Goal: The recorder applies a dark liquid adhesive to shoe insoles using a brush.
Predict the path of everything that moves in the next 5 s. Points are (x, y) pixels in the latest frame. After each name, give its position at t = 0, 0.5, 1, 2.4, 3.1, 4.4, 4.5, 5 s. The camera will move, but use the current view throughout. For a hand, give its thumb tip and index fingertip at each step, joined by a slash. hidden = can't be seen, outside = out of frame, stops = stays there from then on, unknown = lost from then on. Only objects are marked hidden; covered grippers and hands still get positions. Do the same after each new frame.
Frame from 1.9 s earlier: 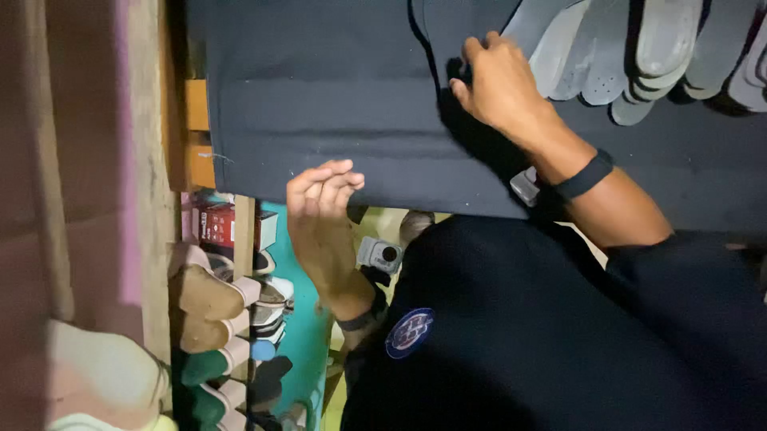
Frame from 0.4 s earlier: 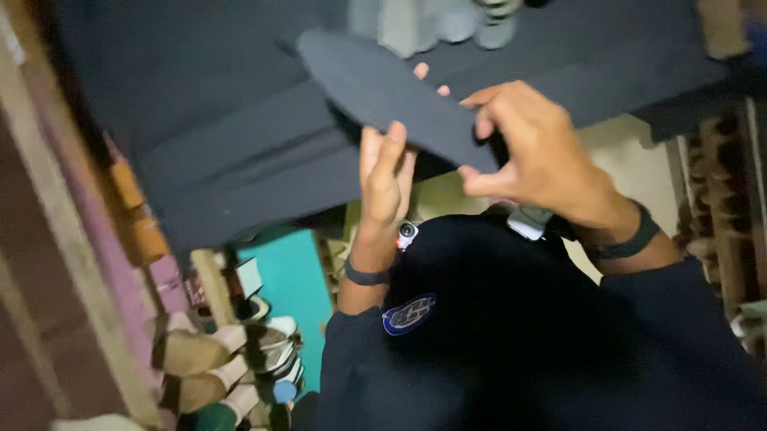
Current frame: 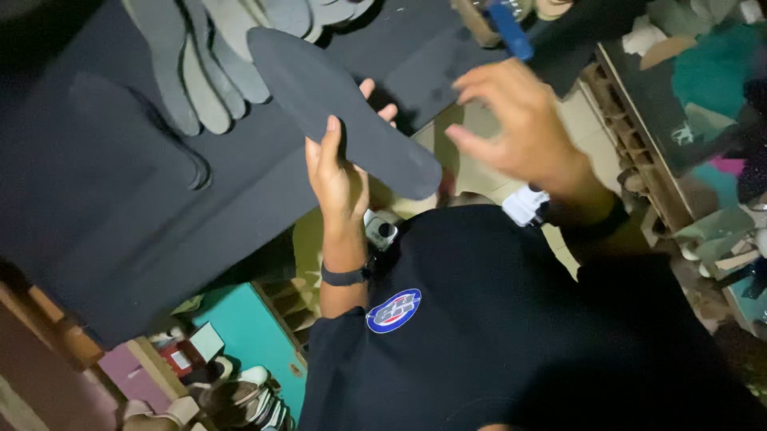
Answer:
black shoe insole: (342, 116) (392, 139) (409, 138) (500, 78) (521, 83) (518, 88) (521, 86) (560, 90)
blue-handled glue brush: (506, 24) (567, 35) (647, 21) outside (709, 64) (697, 107) (712, 133) (741, 46)
left hand: (331, 117)/(336, 85) (393, 141)/(401, 111) (409, 136)/(418, 108) (492, 89)/(557, 59) (519, 97)/(573, 78) (518, 97)/(563, 55) (517, 98)/(569, 54) (566, 94)/(604, 57)
right hand: (454, 132)/(468, 102) (564, 66)/(558, 51) (651, 35)/(655, 19) (724, 1)/outside (681, 94)/(693, 73) (655, 138)/(669, 118) (665, 150)/(674, 134) (697, 80)/(719, 54)

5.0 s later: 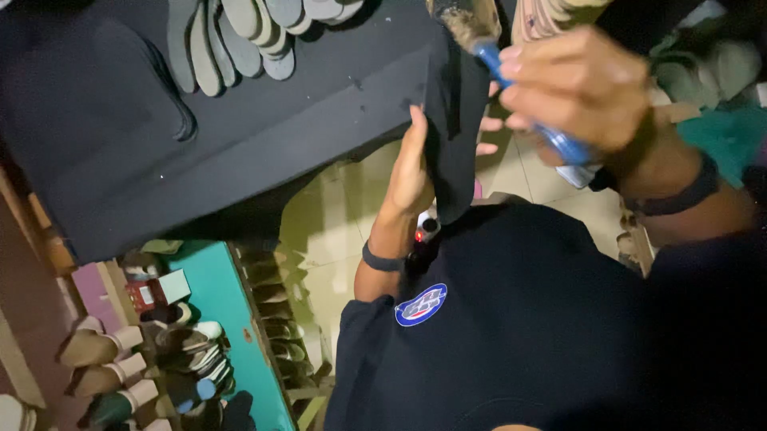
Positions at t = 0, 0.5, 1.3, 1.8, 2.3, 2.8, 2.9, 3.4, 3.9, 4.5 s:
black shoe insole: (455, 108) (446, 104) (448, 101) (447, 103) (482, 108) (472, 107) (481, 105) (467, 113) (476, 110) (468, 102)
blue-handled glue brush: (513, 84) (585, 100) (566, 128) (533, 116) (619, 83) (565, 137) (607, 88) (512, 140) (581, 104) (552, 112)
left hand: (411, 106)/(470, 79) (388, 93)/(467, 72) (387, 88)/(469, 65) (393, 97)/(468, 76) (435, 103)/(496, 74) (427, 95)/(482, 68) (436, 96)/(495, 70) (422, 91)/(461, 62) (432, 99)/(501, 90) (430, 98)/(472, 64)
right hand: (502, 114)/(512, 91) (544, 151)/(547, 126) (555, 143)/(563, 128) (516, 141)/(531, 123) (621, 108)/(621, 82) (592, 187)/(577, 158) (605, 112)/(607, 83) (497, 179)/(508, 159) (570, 132)/(586, 100) (538, 143)/(549, 124)

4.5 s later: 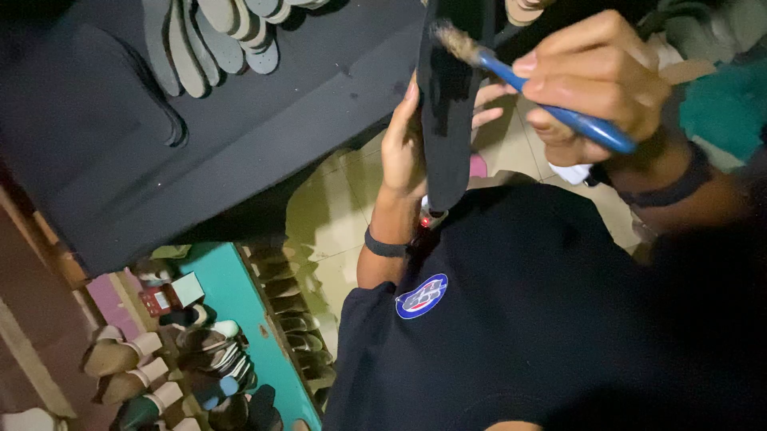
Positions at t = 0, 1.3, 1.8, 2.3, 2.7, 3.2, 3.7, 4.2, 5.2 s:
black shoe insole: (451, 86) (441, 79) (431, 78) (428, 78) (439, 74) (427, 72) (431, 62) (367, 78) (201, 95)
blue-handled glue brush: (532, 91) (545, 102) (516, 167) (495, 175) (526, 109) (513, 159) (491, 131) (423, 168) (285, 153)
left hand: (411, 84)/(453, 45) (396, 84)/(469, 62) (384, 75)/(424, 38) (377, 75)/(412, 30) (394, 79)/(445, 43) (388, 79)/(425, 37) (387, 83)/(412, 28) (337, 111)/(339, 57) (177, 120)/(172, 70)
right hand: (519, 124)/(530, 103) (535, 118)/(542, 93) (501, 192)/(499, 176) (481, 200)/(484, 178) (510, 133)/(522, 117) (504, 180)/(501, 160) (484, 157)/(491, 138) (422, 191)/(424, 175) (290, 179)/(288, 158)

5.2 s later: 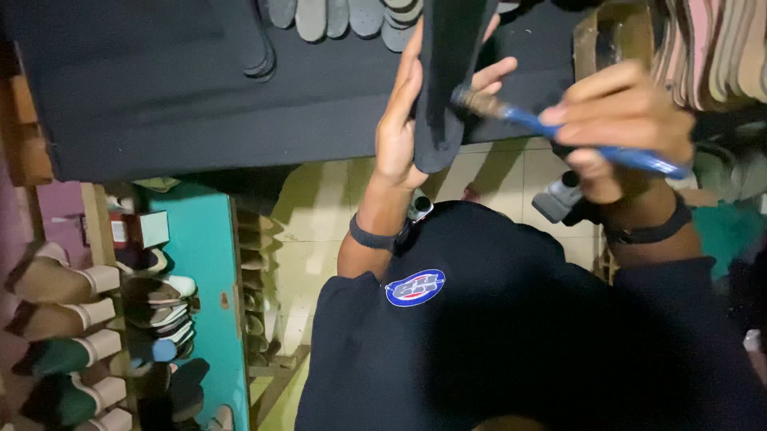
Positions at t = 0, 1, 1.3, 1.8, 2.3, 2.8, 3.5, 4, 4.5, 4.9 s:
black shoe insole: (452, 48) outside (440, 1) (472, 7) (485, 25) (489, 44) (461, 54) (418, 44) (396, 27) (378, 28)
blue-handled glue brush: (566, 134) (558, 86) (548, 113) (556, 147) (555, 166) (552, 183) (579, 137) (547, 113) (447, 126) (428, 73)
left hand: (410, 63)/(431, 11) (405, 17)/outside (406, 15)/outside (437, 18)/outside (445, 35)/outside (452, 61)/(468, 16) (426, 73)/(436, 26) (385, 73)/(395, 17) (362, 53)/(376, 7) (344, 59)/(358, 13)
right hand: (559, 163)/(556, 141) (572, 107)/(560, 88) (540, 137)/(545, 115) (544, 169)/(555, 148) (555, 190)/(563, 167) (541, 206)/(546, 187) (577, 169)/(577, 142) (552, 144)/(549, 114) (437, 148)/(439, 126) (422, 107)/(431, 85)

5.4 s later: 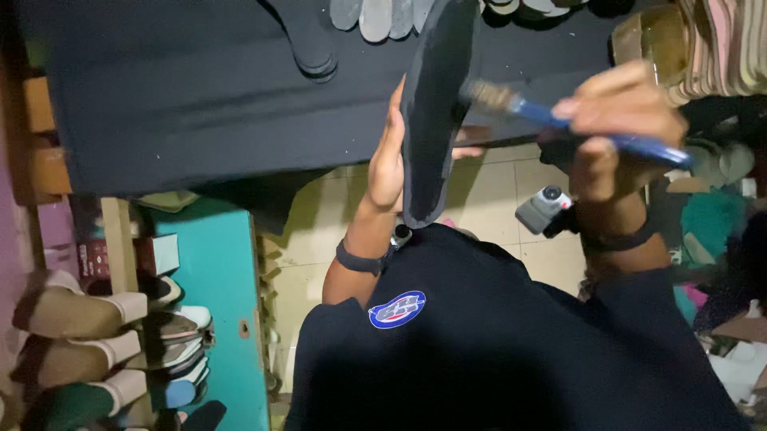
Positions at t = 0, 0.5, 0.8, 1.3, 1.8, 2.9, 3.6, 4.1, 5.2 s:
black shoe insole: (434, 105) (436, 108) (459, 114) (462, 117) (449, 130) (434, 121) (442, 115) (425, 110) (453, 102)
blue-handled glue brush: (573, 123) (509, 159) (548, 102) (596, 98) (563, 121) (521, 163) (539, 167) (489, 170) (524, 209)
left hand: (390, 114)/(418, 69) (393, 109)/(418, 67) (420, 116)/(444, 71) (413, 116)/(450, 74) (404, 126)/(439, 90) (386, 110)/(443, 106) (398, 102)/(437, 81) (383, 97)/(411, 63) (416, 82)/(462, 67)
right hand: (585, 152)/(582, 126) (492, 181)/(505, 157) (530, 137)/(544, 107) (590, 133)/(586, 99) (558, 151)/(563, 127) (502, 180)/(515, 164) (528, 180)/(533, 164) (472, 179)/(484, 168) (511, 215)/(520, 205)

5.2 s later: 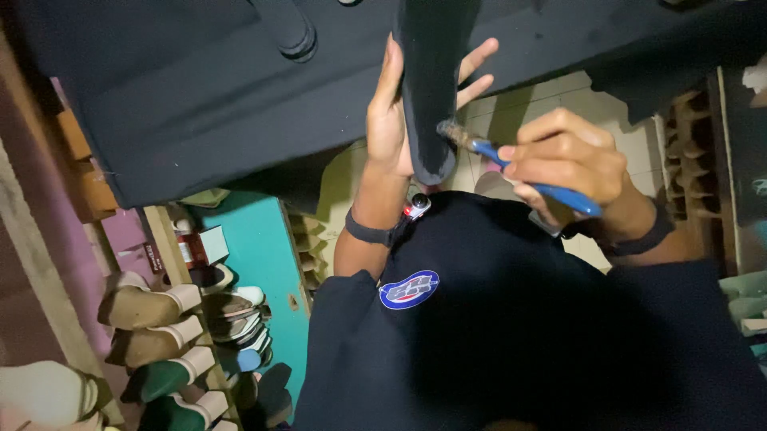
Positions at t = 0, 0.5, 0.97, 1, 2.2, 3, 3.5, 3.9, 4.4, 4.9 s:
black shoe insole: (433, 60) (447, 57) (426, 58) (426, 58) (438, 63) (435, 62) (449, 60) (551, 86) (560, 75) (541, 38)
blue-handled glue brush: (518, 170) (586, 156) (608, 188) (617, 181) (533, 205) (565, 202) (665, 140) (703, 90) (657, 128) (627, 125)
left hand: (387, 48)/(435, 16) (395, 42)/(471, 20) (378, 43)/outside (377, 44)/outside (389, 54)/(442, 27) (384, 58)/(429, 25) (405, 80)/(453, 42) (510, 106)/(537, 60) (522, 87)/(548, 55) (505, 51)/(521, 8)
right hand: (504, 179)/(513, 166) (567, 171)/(574, 148) (595, 199)/(593, 180) (606, 192)/(603, 173) (517, 223)/(524, 207) (551, 210)/(553, 194) (676, 148)/(662, 133) (678, 136)/(703, 103) (659, 135)/(653, 123) (613, 139)/(622, 124)

